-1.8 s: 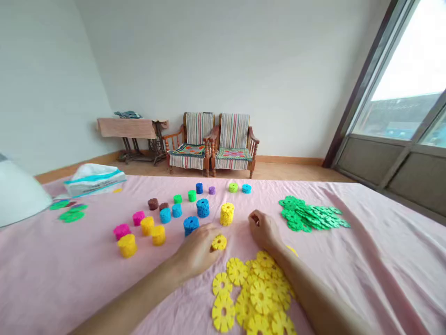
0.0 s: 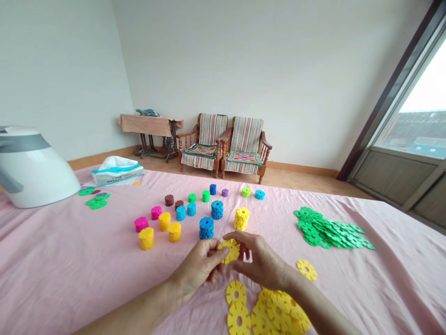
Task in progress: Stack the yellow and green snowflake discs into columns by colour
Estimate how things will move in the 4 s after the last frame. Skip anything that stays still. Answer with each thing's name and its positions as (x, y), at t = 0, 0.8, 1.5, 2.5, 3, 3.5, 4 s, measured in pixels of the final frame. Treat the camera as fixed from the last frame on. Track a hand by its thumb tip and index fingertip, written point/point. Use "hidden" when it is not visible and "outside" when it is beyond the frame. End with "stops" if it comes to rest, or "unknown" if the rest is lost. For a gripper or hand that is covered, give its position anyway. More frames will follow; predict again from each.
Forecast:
yellow snowflake disc: (231, 249) (242, 234) (234, 245) (231, 250) (231, 250) hidden hidden
yellow snowflake disc: (226, 251) (220, 243) (220, 242) (232, 240) (235, 240) (233, 245) (232, 246)
left hand: (234, 246)/(226, 257) (223, 236)/(219, 248) (223, 236)/(218, 248) (225, 243)/(222, 253) (216, 258)/(223, 243) (217, 259)/(226, 246) (216, 262)/(226, 247)
right hand: (234, 264)/(224, 243) (239, 240)/(240, 229) (233, 254)/(231, 240) (233, 248)/(232, 233) (237, 245)/(236, 235) (234, 252)/(234, 241) (246, 249)/(239, 243)

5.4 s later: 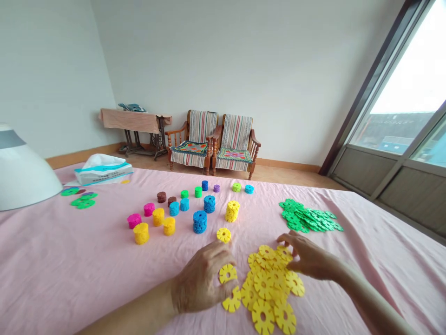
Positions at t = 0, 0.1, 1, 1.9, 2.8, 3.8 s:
yellow snowflake disc: (231, 299) (231, 294) (227, 277) (232, 265) (235, 257) (235, 257)
pile of yellow snowflake discs: (272, 285) (271, 284) (260, 275) (266, 253) (258, 244) (270, 246)
left hand: (236, 282)/(239, 273) (245, 320)/(249, 286) (220, 249)/(227, 252) (214, 242)/(221, 242) (212, 242)/(218, 245) (207, 244)/(214, 241)
right hand: (294, 264)/(277, 245) (286, 262)/(270, 246) (248, 315)/(233, 286) (238, 274)/(233, 270) (247, 230)/(246, 223) (224, 240)/(224, 230)

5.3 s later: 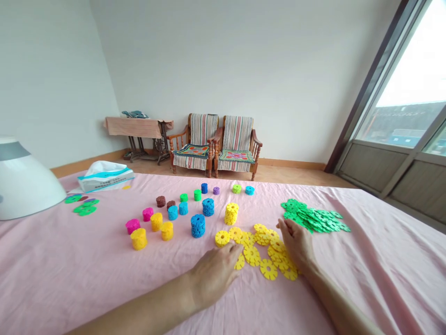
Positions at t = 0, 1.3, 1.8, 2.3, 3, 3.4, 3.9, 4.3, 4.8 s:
yellow snowflake disc: (238, 262) (234, 284) (224, 235) (225, 236) (223, 237) (223, 237) (223, 237) hidden hidden
yellow snowflake disc: (247, 240) (247, 240) (247, 240) (247, 240) (247, 240) (250, 238) (219, 229) (224, 234) (224, 235)
left hand: (236, 274)/(246, 257) (222, 295)/(233, 288) (222, 239)/(226, 234) (223, 240)/(227, 235) unknown

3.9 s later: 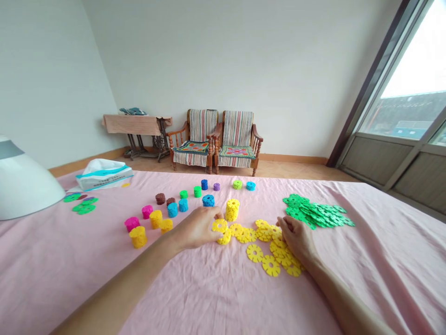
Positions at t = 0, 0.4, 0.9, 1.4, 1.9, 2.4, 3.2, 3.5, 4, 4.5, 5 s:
yellow snowflake disc: (254, 253) (254, 253) (254, 253) (257, 254) (257, 257) (253, 268) (241, 248) (224, 229) (223, 230) stops
left hand: (219, 234)/(224, 222) (225, 240)/(226, 231) (225, 240)/(226, 230) (256, 267)/(259, 255) (259, 265)/(258, 255) (256, 281)/(257, 265) (237, 261)/(242, 247) (224, 237)/(227, 226) (223, 238)/(227, 229) (224, 240)/(229, 225) (205, 236)/(215, 234)

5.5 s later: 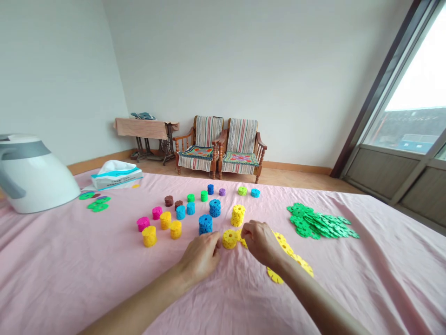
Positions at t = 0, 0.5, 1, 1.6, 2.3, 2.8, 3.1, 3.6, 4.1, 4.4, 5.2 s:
yellow snowflake disc: hidden hidden hidden (241, 235) (232, 234) (229, 236) (229, 236) (229, 236) (229, 236) hidden hidden
yellow snowflake disc: hidden hidden hidden hidden (246, 239) (246, 239) (246, 239) (247, 239) (247, 234) (232, 232) (230, 236)
left hand: (212, 251)/(220, 252) (214, 250)/(222, 250) (214, 250)/(222, 250) (206, 257)/(200, 263) (207, 254)/(205, 258) stops
right hand: (250, 235)/(243, 241) (245, 237)/(242, 244) (246, 237)/(242, 244) (242, 242)/(240, 232) (234, 237)/(234, 229) (229, 242)/(229, 233) (246, 232)/(244, 229) (250, 244)/(247, 238) (248, 239)/(247, 231) (234, 237)/(234, 228) (252, 242)/(247, 233)

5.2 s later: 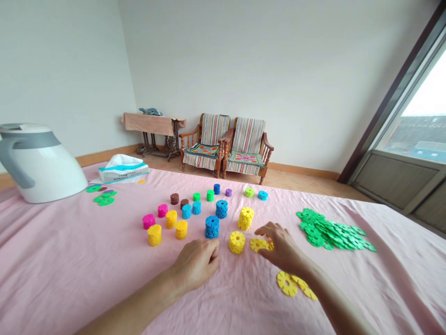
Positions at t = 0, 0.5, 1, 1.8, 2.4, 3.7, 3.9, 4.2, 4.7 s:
yellow snowflake disc: (258, 245) (258, 245) (243, 234) (237, 238) (238, 238) hidden hidden hidden hidden
yellow snowflake disc: hidden hidden hidden hidden (265, 247) (236, 250) (235, 251) (245, 233) (239, 237)
left hand: (214, 257)/(212, 262) (214, 257)/(211, 262) (215, 257)/(213, 261) (214, 257)/(212, 261) (214, 257)/(211, 261) (236, 249)/(231, 260) (235, 245)/(228, 258) (229, 238)/(222, 250) (227, 248)/(223, 253)
right hand: (261, 248)/(256, 237) (262, 250)/(258, 243) (245, 241)/(245, 231) (244, 238)/(246, 231) (271, 254)/(263, 246) (238, 263)/(231, 246) (235, 268)/(228, 246) (242, 243)/(242, 228) (238, 244)/(239, 232)

